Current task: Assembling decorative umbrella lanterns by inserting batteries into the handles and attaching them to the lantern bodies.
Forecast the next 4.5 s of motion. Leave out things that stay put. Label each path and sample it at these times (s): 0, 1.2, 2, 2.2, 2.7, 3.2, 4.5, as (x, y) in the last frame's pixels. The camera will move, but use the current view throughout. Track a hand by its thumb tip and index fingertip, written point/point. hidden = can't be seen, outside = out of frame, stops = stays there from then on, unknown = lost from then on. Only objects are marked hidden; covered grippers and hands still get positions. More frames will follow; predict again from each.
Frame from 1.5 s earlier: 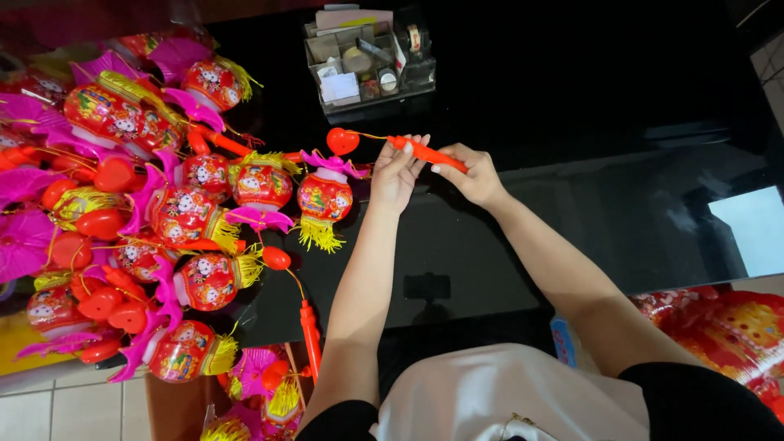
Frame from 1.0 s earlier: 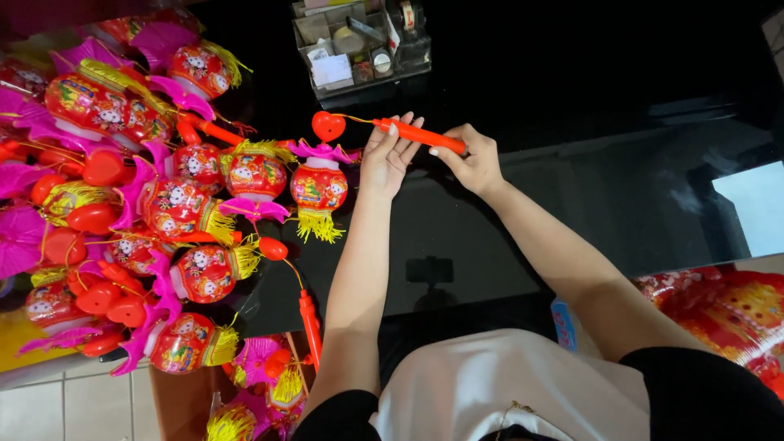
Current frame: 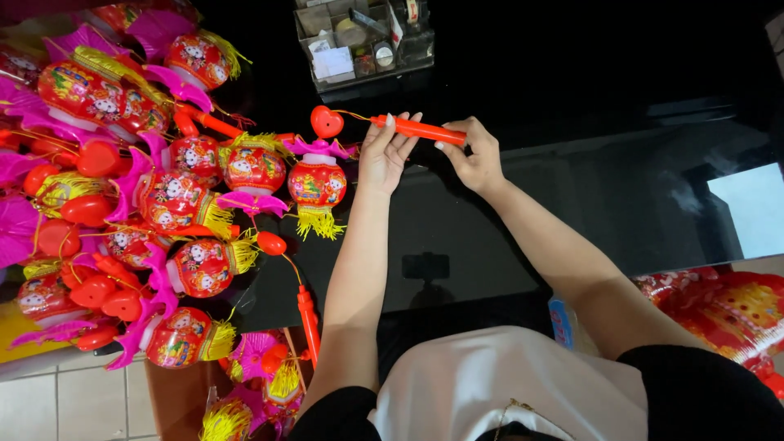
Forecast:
red plastic handle tube: (428, 131) (421, 149) (457, 130) (478, 125) (427, 224) (433, 249) (416, 142)
blue and white battery: hidden hidden (414, 165) (406, 154) (385, 145) (384, 143) (406, 114)
left hand: (391, 119)/(391, 117) (373, 113)/(384, 116) (425, 130)/(425, 142) (408, 121)/(418, 127) (374, 113)/(392, 115) (373, 112)/(391, 115) (369, 121)/(374, 109)
right hand: (439, 140)/(446, 127) (425, 160)/(429, 147) (474, 116)/(468, 116) (497, 116)/(490, 113) (400, 242)/(408, 232) (400, 269)/(411, 263) (426, 150)/(431, 144)

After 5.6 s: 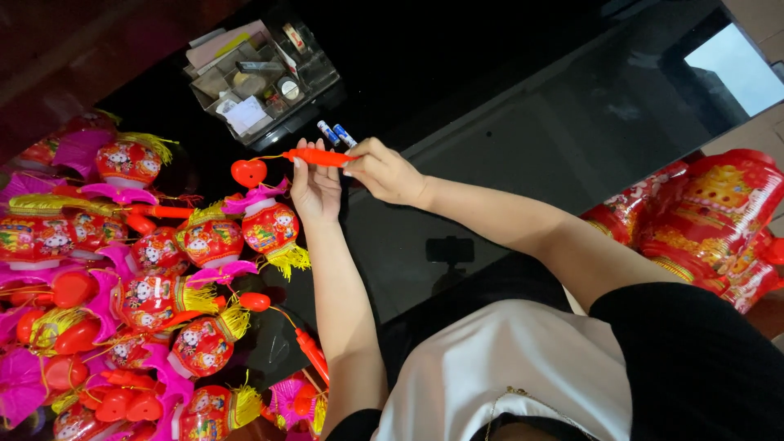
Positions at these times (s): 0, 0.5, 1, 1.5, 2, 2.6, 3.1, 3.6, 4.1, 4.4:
red lantern with pink top and yellow tassel: (271, 227) (271, 227) (271, 227) (271, 227) (271, 227) (271, 227) (261, 225) (333, 243) (341, 418) outside
red plastic handle tube: (331, 158) (341, 162) (342, 153) (341, 150) (334, 161) (346, 162) (346, 169) (367, 215) (326, 363) outside
left hand: (296, 159)/(302, 142) (306, 157)/(310, 140) (310, 155)/(313, 132) (316, 152)/(307, 134) (319, 157)/(309, 144) (327, 155)/(317, 140) (328, 164)/(320, 141) (347, 269)/(282, 278) (357, 423)/(302, 397) outside
right hand: (349, 170)/(347, 167) (347, 171)/(345, 158) (351, 149)/(354, 162) (356, 145)/(353, 154) (353, 158)/(353, 167) (352, 151)/(352, 172) (350, 150)/(348, 178) (382, 198)/(361, 193) (320, 321)/(314, 335) (295, 437)/(283, 428)

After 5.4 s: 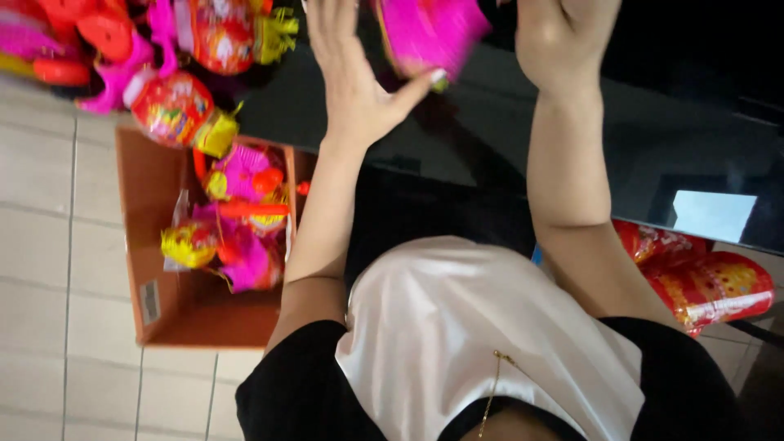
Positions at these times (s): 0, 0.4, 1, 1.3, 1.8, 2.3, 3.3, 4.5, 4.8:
red lantern with pink top and yellow tassel: hidden (513, 77) outside outside outside outside outside outside (462, 20)
red plastic handle tube: (514, 37) outside (498, 57) (511, 43) (513, 42) (500, 48) outside (495, 24) (527, 6)
left hand: (438, 67)/outside (483, 86)/outside outside outside (490, 20)/outside outside outside outside (463, 70)/outside

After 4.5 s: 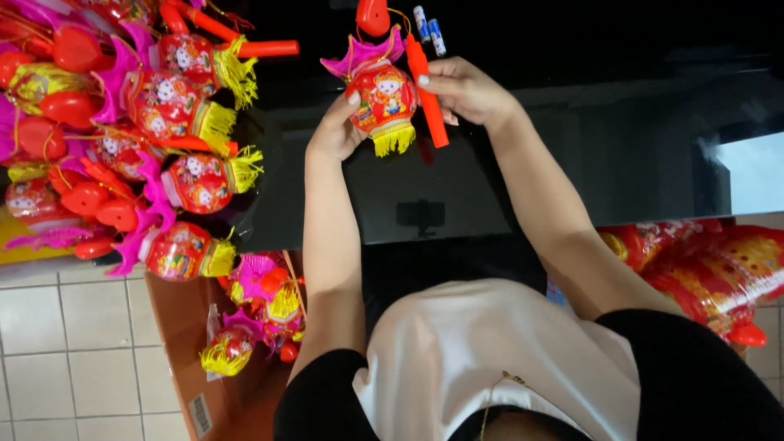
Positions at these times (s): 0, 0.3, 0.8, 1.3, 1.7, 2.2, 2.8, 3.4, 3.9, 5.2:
red lantern with pink top and yellow tassel: (382, 98) (395, 138) (450, 196) (353, 140) (378, 130) (370, 114) (271, 123) stops
red plastic handle tube: (430, 104) (450, 85) (466, 121) (459, 87) (441, 114) (437, 122) (447, 88) (438, 69) (427, 62) (427, 55)
left hand: (360, 97)/(383, 84) (408, 157)/(401, 98) (416, 147)/(432, 148) (360, 126)/(329, 117) (342, 110)/(366, 109) (330, 98)/(354, 102) (425, 84)/(412, 62) (412, 56)/(418, 48) (392, 43)/(401, 31) (384, 37)/(389, 34)
right hand: (418, 83)/(419, 97) (443, 113)/(432, 98) (460, 155)/(464, 131) (447, 59)/(436, 78) (437, 83)/(422, 109) (435, 91)/(416, 114) (445, 83)/(430, 60) (442, 73)/(434, 48) (438, 77)/(433, 68) (448, 67)/(452, 55)

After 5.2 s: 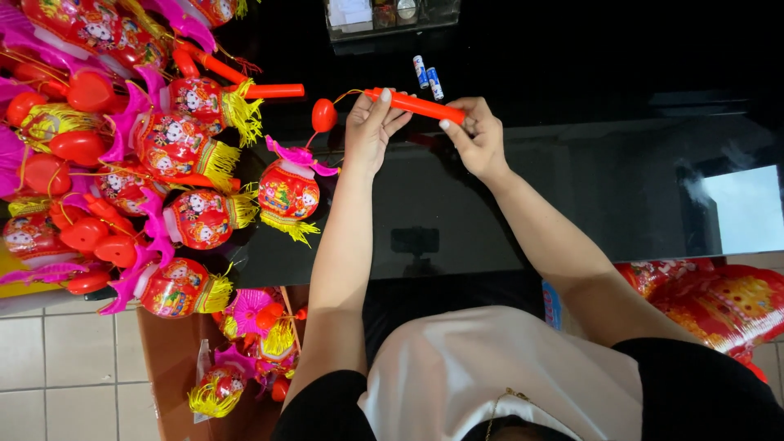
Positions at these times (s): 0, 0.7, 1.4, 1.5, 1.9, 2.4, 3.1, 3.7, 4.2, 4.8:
red plastic handle tube: (428, 108) (421, 113) (427, 110) (430, 110) (431, 105) (388, 118) (392, 120) (393, 122) (399, 120) (404, 127)
blue and white battery: (420, 71) (420, 71) (420, 71) (420, 71) (420, 71) (420, 71) (422, 72) (441, 59) (431, 69) (425, 76)
blue and white battery: (435, 83) (435, 83) (435, 83) (435, 83) (435, 83) (435, 83) (445, 84) (456, 85) hidden hidden
left hand: (387, 92)/(391, 87) (391, 93)/(397, 88) (389, 92)/(392, 88) (384, 91)/(387, 87) (390, 95)/(387, 99) (385, 90)/(379, 99) (393, 94)/(385, 105) (396, 96)/(390, 106) (402, 103)/(390, 111) (408, 111)/(392, 115)
right hand: (448, 119)/(451, 108) (448, 115)/(437, 115) (449, 119)/(445, 113) (449, 119)/(450, 106) (446, 118)/(454, 108) (416, 77)/(439, 50) (421, 78)/(434, 73) (447, 62)/(435, 36) (437, 63)/(440, 63) (431, 66)/(435, 68)

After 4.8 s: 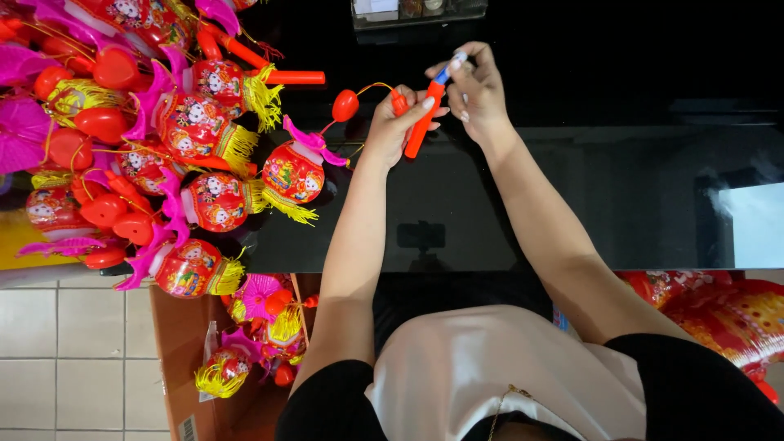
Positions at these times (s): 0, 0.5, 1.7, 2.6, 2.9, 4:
blue and white battery: (450, 69) (427, 78) hidden hidden hidden hidden
right hand: (456, 59)/(460, 61) (438, 70)/(423, 65) (455, 60)/(461, 39) (450, 66)/(442, 52) (443, 80)/(451, 73) (433, 79)/(431, 71)

